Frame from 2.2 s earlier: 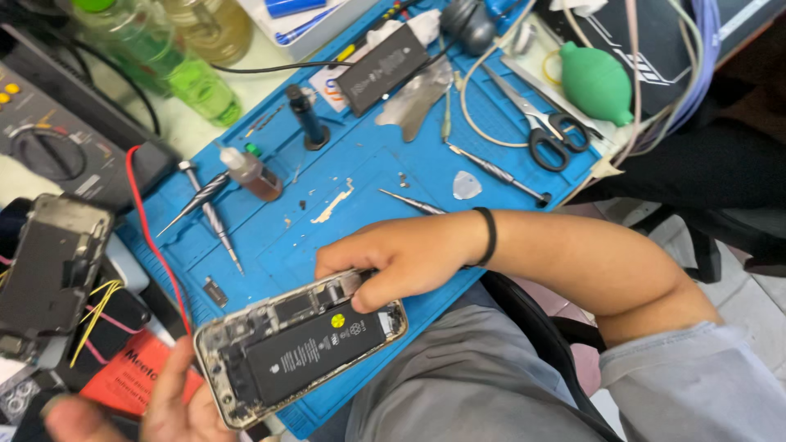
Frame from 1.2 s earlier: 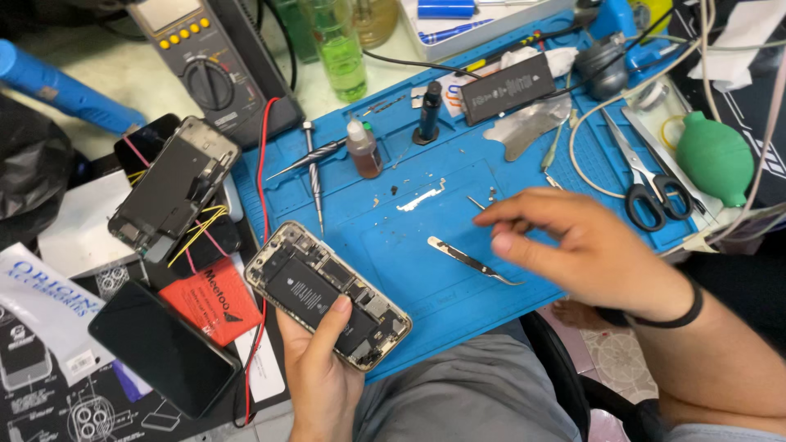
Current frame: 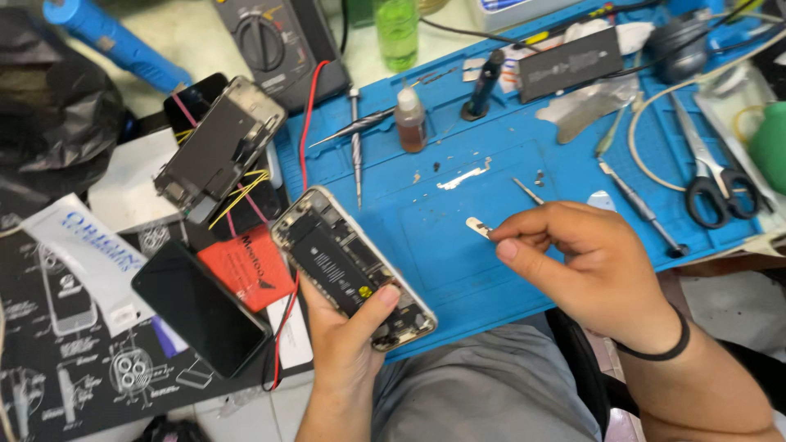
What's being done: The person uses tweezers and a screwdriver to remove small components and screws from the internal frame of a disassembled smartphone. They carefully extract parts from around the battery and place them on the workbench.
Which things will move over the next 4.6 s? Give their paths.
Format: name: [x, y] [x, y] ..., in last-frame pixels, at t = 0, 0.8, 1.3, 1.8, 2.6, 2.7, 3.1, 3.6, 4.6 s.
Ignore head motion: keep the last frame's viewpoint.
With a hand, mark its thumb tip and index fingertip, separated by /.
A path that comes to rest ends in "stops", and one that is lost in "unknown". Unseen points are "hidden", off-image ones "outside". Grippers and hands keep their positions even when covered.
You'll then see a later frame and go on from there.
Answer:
opened smartphone with exposed battery: [352, 270] [360, 284] [350, 287] [355, 255] [355, 257] [359, 255] [358, 252] [358, 236] [384, 240]
metal SIM ejector pin: hidden hidden hidden hidden [441, 282] [442, 281] [435, 277] [505, 241] [600, 183]
left hand: [388, 292]/[335, 240] [399, 297]/[343, 250] [391, 297]/[335, 253] [399, 274]/[339, 223] [401, 281]/[338, 223] [403, 280]/[341, 223] [404, 268]/[342, 216] [412, 269]/[348, 210] [433, 263]/[375, 220]
right hand: [506, 255]/[504, 242] outside unknown

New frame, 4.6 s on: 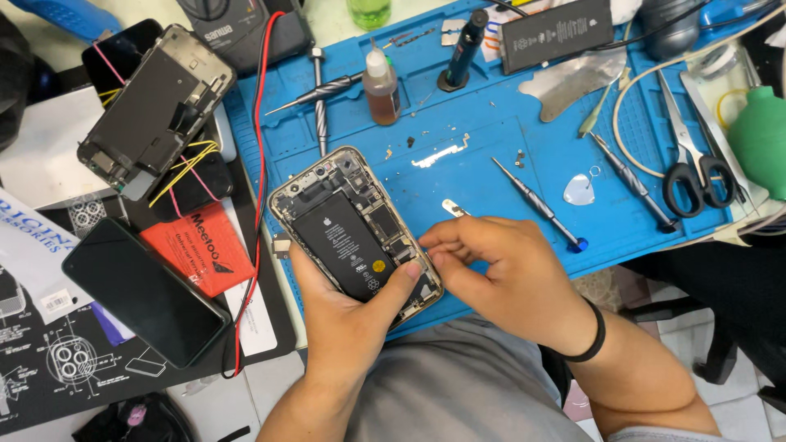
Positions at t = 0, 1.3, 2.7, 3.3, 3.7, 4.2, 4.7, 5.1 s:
opened smartphone with exposed battery: [355, 238] [294, 240] [366, 232] [372, 237] stops
small SIM card tray: hidden [359, 186] hidden hidden hidden [351, 155] stops
left hand: [411, 263]/[343, 214] [352, 261]/[283, 218] [399, 268]/[358, 222] [404, 273]/[365, 223] [404, 274]/[366, 224] [404, 274]/[367, 226] [404, 274]/[370, 229] [401, 275]/[365, 223]
right hand: [440, 259]/[430, 238] [374, 175]/[377, 161] [430, 273]/[428, 251] [434, 277]/[426, 254] [433, 276]/[422, 250] [434, 278]/[420, 252] [434, 280]/[420, 255] [431, 285]/[422, 258]

